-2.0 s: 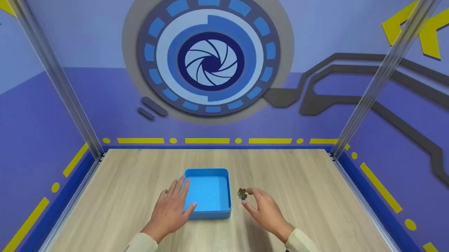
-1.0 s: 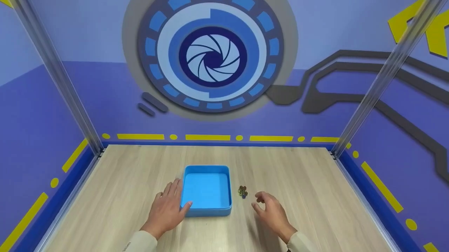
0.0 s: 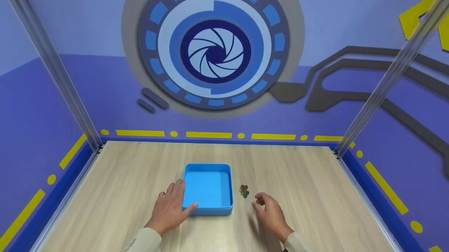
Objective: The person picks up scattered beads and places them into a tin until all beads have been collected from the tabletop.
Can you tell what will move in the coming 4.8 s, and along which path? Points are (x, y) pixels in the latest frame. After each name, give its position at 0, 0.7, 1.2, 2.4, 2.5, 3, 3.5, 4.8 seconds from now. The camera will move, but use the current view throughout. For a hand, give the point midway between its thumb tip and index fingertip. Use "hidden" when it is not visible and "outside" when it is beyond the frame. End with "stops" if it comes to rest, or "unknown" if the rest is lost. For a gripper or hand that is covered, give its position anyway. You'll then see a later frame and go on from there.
right hand: (256, 202) (254, 200) (253, 199) (251, 196) (252, 196) (251, 197) stops

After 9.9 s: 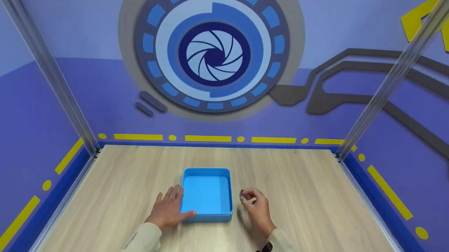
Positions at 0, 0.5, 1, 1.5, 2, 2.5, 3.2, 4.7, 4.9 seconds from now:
dark blue glass bead: (242, 196) (240, 194) (239, 194) (236, 193) (233, 189) (231, 187) (227, 188) (220, 189) (219, 189)
right hand: (244, 198) (243, 197) (241, 197) (239, 196) (236, 192) (233, 190) (229, 189) (222, 191) (220, 191)

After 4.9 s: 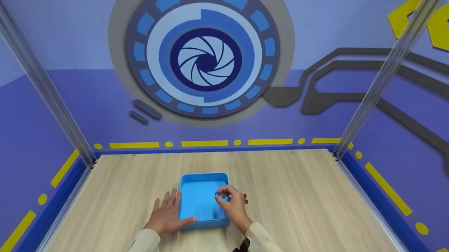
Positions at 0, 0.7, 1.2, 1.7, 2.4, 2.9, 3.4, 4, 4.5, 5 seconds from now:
dark blue glass bead: (217, 194) (213, 194) (211, 193) (210, 194) (206, 194) (203, 195) (202, 196) (202, 197) (203, 196) (182, 209)
right hand: (218, 196) (216, 196) (213, 195) (212, 196) (209, 196) stops

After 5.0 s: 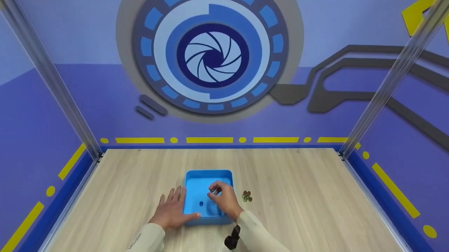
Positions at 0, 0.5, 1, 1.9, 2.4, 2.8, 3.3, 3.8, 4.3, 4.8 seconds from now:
right hand: (211, 194) (214, 190) (216, 189) (222, 187) (228, 183) (231, 183) (235, 183) (236, 184) (240, 185) (245, 188)

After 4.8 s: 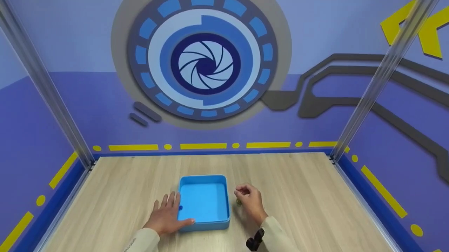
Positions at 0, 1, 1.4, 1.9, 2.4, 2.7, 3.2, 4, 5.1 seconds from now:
right hand: (238, 192) (243, 193) (245, 194) (245, 195) (246, 196) (246, 197) (249, 197) (248, 201) (248, 204)

